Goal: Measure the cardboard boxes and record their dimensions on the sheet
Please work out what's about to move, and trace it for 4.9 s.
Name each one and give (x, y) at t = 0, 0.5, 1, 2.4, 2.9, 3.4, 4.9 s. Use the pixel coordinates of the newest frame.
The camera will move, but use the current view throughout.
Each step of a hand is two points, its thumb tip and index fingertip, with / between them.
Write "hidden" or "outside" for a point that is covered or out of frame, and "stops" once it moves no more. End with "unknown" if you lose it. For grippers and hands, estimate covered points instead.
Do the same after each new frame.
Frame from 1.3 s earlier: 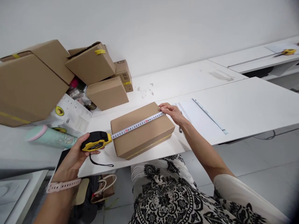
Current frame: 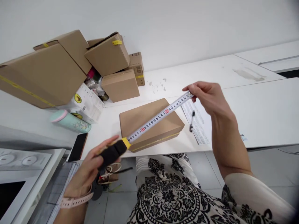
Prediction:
cardboard box with yellow tape: (150, 124) (150, 124) (150, 124) (154, 131) (151, 116) stops
yellow and black tape measure: (113, 152) (191, 172) (199, 167) hidden (137, 171) (169, 168) (183, 180)
left hand: (108, 156)/(119, 139) (199, 199)/(189, 162) (213, 186)/(193, 155) unknown
right hand: (186, 86)/(182, 93) (148, 96)/(153, 99) (151, 100)/(156, 102) (184, 129)/(184, 115) (174, 98)/(173, 94) (168, 89)/(165, 91) (158, 94)/(164, 98)

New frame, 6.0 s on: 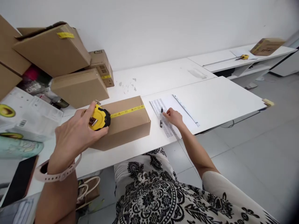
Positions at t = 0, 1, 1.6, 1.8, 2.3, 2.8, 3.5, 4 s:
yellow and black tape measure: (99, 118) (89, 125) stops
clear pen with black cap: (162, 117) (183, 112) (184, 110) stops
left hand: (106, 126)/(94, 102) (183, 138)/(175, 124) stops
right hand: (164, 113)/(167, 115) (174, 110)/(172, 110) (171, 112)/(175, 114) (171, 112)/(176, 115) (172, 114)/(176, 116) stops

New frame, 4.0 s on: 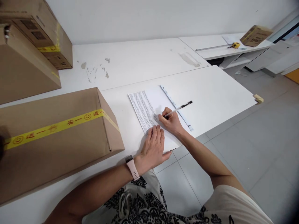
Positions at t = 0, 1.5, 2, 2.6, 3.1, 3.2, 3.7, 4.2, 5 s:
yellow and black tape measure: outside outside outside outside outside outside outside (17, 137) (72, 210)
clear pen with black cap: (176, 110) (176, 110) (177, 109) (177, 109) (177, 109) (177, 109) (165, 121) (154, 125) (144, 154)
right hand: (158, 116)/(164, 119) (159, 116)/(164, 119) (159, 115)/(165, 118) (160, 116)/(165, 118) (160, 115)/(165, 118) (160, 116)/(165, 118) (161, 113)/(155, 110) (157, 125)/(150, 118) unknown

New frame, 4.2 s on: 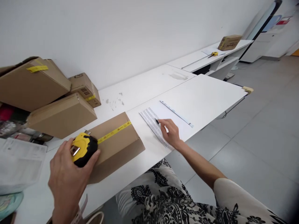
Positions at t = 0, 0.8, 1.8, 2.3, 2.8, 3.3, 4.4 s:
cardboard box with yellow tape: (111, 146) (111, 146) (111, 146) (106, 146) (125, 159) (126, 158) (122, 158)
yellow and black tape measure: (84, 149) (119, 196) (90, 180) (70, 184) (74, 173) (78, 166) (59, 182)
clear pen with black cap: (159, 124) (157, 134) stops
left hand: (97, 146)/(78, 133) outside/(98, 190) (83, 196)/(77, 170) (50, 196)/(63, 169) (53, 174)/(74, 163) (60, 170)/(76, 157) (30, 193)/(54, 177)
right hand: (162, 125)/(156, 121) (130, 184)/(136, 178) (139, 132)/(143, 130) (137, 126)/(142, 122) (139, 125)/(146, 127) (146, 132)/(152, 134) (140, 135)/(144, 133)

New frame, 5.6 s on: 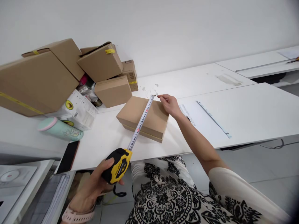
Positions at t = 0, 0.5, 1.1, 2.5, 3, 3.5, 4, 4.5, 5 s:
yellow and black tape measure: (117, 166) (113, 156) (116, 160) (120, 149) (163, 177) (171, 189) (175, 192) (171, 191) (166, 189)
left hand: (114, 159)/(121, 155) (115, 148)/(118, 151) (118, 153)/(122, 154) (108, 145)/(121, 134) (162, 169)/(172, 165) (170, 181)/(175, 161) (174, 186)/(179, 164) (172, 183)/(180, 172) (170, 193)/(173, 157)
right hand: (161, 97)/(157, 98) (156, 99)/(155, 101) (156, 99)/(156, 101) (174, 108)/(175, 100) (166, 92)/(162, 91) (161, 98)/(160, 101) (161, 98)/(160, 102) (161, 98)/(161, 102) (172, 90)/(164, 95)

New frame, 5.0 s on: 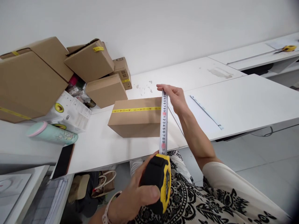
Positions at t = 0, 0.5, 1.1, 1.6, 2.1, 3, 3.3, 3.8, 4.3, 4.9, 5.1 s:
yellow and black tape measure: (157, 184) (106, 135) (118, 121) (124, 115) stops
clear pen with black cap: (187, 113) (187, 113) (187, 113) (187, 113) (190, 115) (204, 113) (198, 119) (196, 110) (188, 108) stops
printed record sheet with blue edge: (196, 116) (196, 116) (196, 116) (196, 116) (196, 116) (180, 120) stops
left hand: (159, 187)/(165, 152) (113, 140)/(102, 125) unknown
right hand: (162, 85)/(155, 91) (178, 124)/(172, 116) (163, 117)/(164, 110) (177, 115)/(180, 114) (188, 117)/(187, 112) (194, 112)/(194, 112) (179, 118)/(181, 118) (178, 118)/(182, 120) (179, 121)/(183, 122) stops

